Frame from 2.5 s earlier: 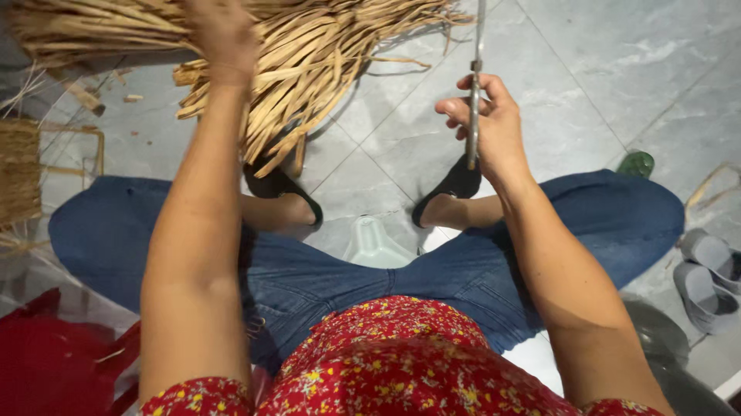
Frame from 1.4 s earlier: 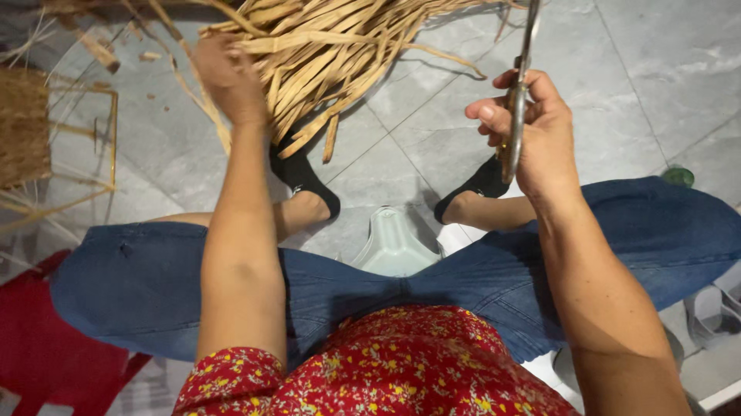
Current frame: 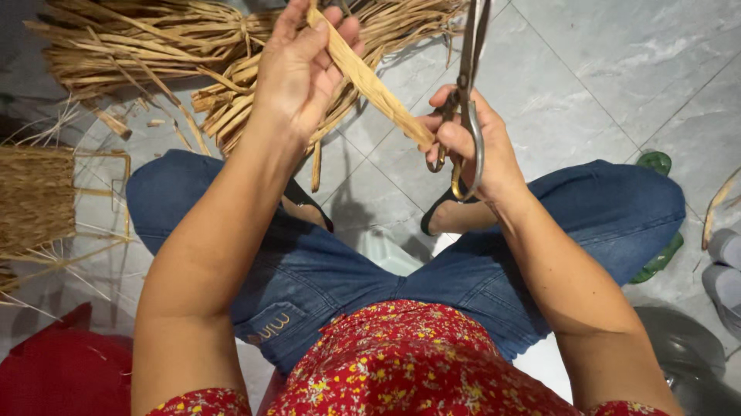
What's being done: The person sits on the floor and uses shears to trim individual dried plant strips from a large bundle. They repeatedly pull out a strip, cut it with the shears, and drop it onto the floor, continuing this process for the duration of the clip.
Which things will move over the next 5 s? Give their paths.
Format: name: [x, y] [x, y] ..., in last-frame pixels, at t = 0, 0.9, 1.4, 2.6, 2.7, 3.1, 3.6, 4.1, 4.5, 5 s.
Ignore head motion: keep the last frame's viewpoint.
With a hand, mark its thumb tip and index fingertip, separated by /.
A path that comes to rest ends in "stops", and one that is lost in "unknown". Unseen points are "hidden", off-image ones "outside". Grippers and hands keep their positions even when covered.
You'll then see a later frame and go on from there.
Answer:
large metal shears: [464, 88] [491, 99] [456, 119] [453, 122] [437, 161] [419, 184] [556, 84] [575, 80] [601, 71] [572, 55]
dried plant strip: [347, 60] [402, 77] [404, 91] [323, 58] [302, 68] [252, 115] [387, 75] [391, 100] [347, 93] hidden
left hand: [321, 28]/[310, 1] [401, 90]/[415, 95] [403, 100]/[415, 107] [299, 32]/[327, 43] [262, 16]/[284, 15] outside [335, 122]/[360, 114] [330, 143]/[349, 128] [315, 118]/[324, 110] unknown
right hand: [432, 132]/[437, 104] [451, 138]/[471, 90] [431, 168]/[445, 118] [434, 171]/[455, 128] [423, 191]/[436, 147] [425, 224]/[423, 175] [523, 125]/[530, 81] [540, 112]/[550, 89] [571, 87]/[565, 84] [540, 78]/[543, 72]

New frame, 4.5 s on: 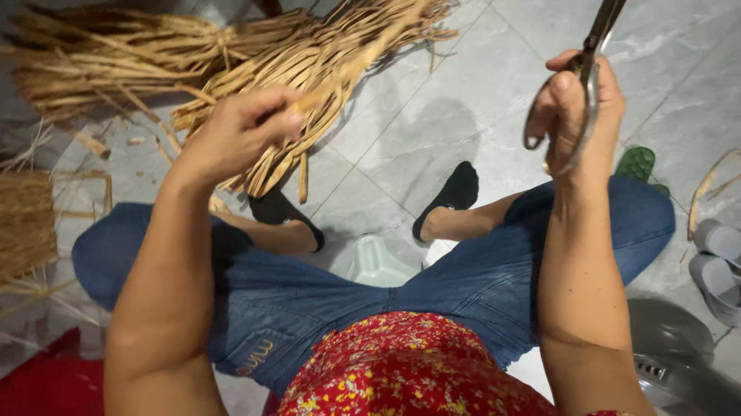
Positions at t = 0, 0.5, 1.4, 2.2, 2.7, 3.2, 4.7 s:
large metal shears: [588, 58] [558, 42] [484, 66] [475, 67] [424, 88] [445, 100] [486, 73]
dried plant strip: hidden hidden hidden [336, 71] [356, 39] [259, 22] [299, 77]
right hand: [557, 75]/[552, 73] [527, 67]/[530, 60] [455, 90]/[466, 75] [448, 100]/[454, 83] [404, 137]/[404, 107] [417, 126]/[424, 100] [438, 102]/[457, 78]

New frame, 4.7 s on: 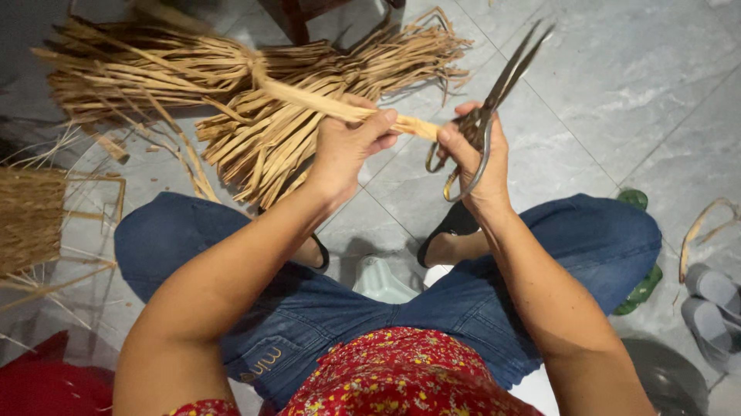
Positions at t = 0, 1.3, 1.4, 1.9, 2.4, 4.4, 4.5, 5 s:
large metal shears: [486, 110] [494, 109] [495, 106] [533, 77] [624, 85] [227, 310] [227, 300] [241, 268]
dried plant strip: [318, 103] [379, 108] [375, 104] [442, 130] hidden hidden hidden hidden
left hand: [383, 106]/[373, 106] [363, 110]/[366, 130] [359, 106]/[364, 126] [417, 150]/[416, 153] [107, 64]/[120, 80] outside outside outside
right hand: [442, 133]/[460, 113] [468, 132]/[479, 117] [470, 130]/[480, 120] [504, 99]/[514, 76] [614, 68]/[615, 65] [266, 355]/[244, 301] [263, 337]/[244, 286] [276, 330]/[253, 272]

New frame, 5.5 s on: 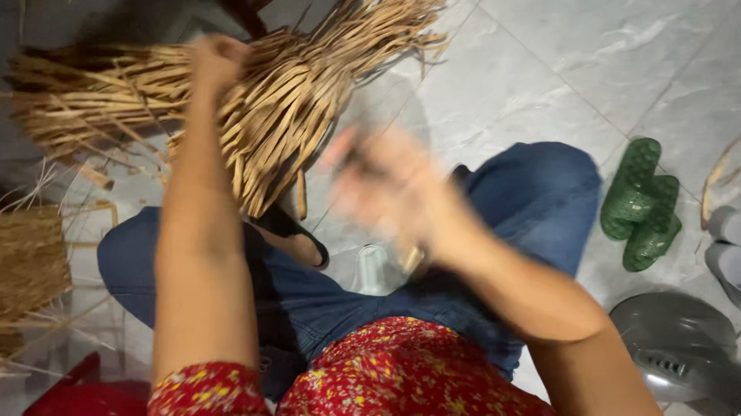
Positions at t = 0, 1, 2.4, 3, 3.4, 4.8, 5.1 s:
large metal shears: [376, 185] [414, 101] [432, 93] [402, 107] [376, 116] [392, 110] [390, 113]
dried plant strip: hidden [326, 83] [305, 88] [263, 128] [327, 90] [214, 87] [212, 87]
left hand: [239, 50]/[241, 53] [324, 81]/[318, 40] [290, 97]/[293, 89] [251, 34]/[264, 47] unknown
right hand: [381, 154]/[348, 151] [381, 137]/[395, 103] [410, 129]/[421, 104] [370, 152]/[384, 113] [358, 146]/[362, 121] [372, 141]/[378, 124] [374, 139]/[376, 133]

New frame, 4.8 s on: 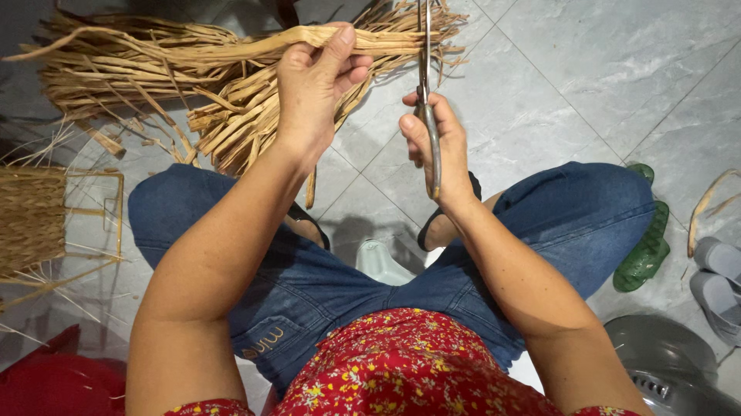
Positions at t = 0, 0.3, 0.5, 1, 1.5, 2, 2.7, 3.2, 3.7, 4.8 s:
large metal shears: [424, 90] [422, 92] [430, 88] [446, 88] [445, 84] [441, 79] [462, 77] [407, 99] [370, 180] [522, 64]
dried plant strip: hidden hidden hidden hidden hidden hidden [350, 106] [367, 66] [321, 57] [351, 62]
right hand: [402, 117]/[407, 104] [404, 115]/[405, 112] [412, 109]/[410, 110] [432, 94]/[425, 97] [431, 91]/[425, 93] [428, 81]/[419, 84] [449, 78]/[437, 80] [384, 135]/[390, 111] [356, 196]/[363, 182] [487, 91]/[503, 65]

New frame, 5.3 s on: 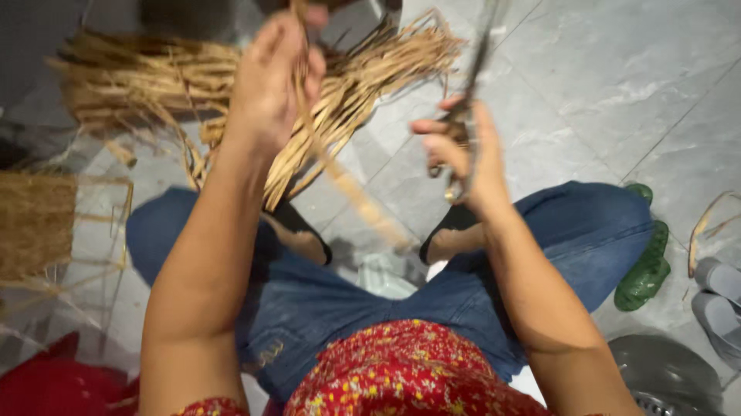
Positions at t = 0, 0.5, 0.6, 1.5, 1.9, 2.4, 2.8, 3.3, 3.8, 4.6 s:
large metal shears: [467, 104] [423, 110] [437, 96] [476, 86] [473, 86] [461, 81] [468, 86] [447, 102] [374, 183] [476, 110]
dried plant strip: [310, 127] [390, 105] [406, 103] [94, 120] [143, 143] hidden hidden hidden hidden hidden
dried plant strip: hidden hidden hidden hidden hidden hidden hidden [373, 105] [334, 113] [375, 83]
left hand: [298, 29]/[319, 34] [351, 70]/[354, 56] [376, 99]/[380, 93] [52, 93]/[56, 102] [173, 219]/[169, 222] [243, 98]/[242, 82] [338, 146]/[328, 117] [364, 72]/[359, 58] [331, 15]/[343, 2] [361, 92]/[377, 93]
right hand: [429, 137]/[446, 108] [398, 141]/[407, 118] [405, 131]/[416, 107] [447, 104]/[456, 89] [445, 101]/[453, 87] [433, 103]/[440, 89] [442, 108]/[449, 95] [414, 118]/[431, 103] [359, 196]/[363, 180] [451, 145]/[461, 113]

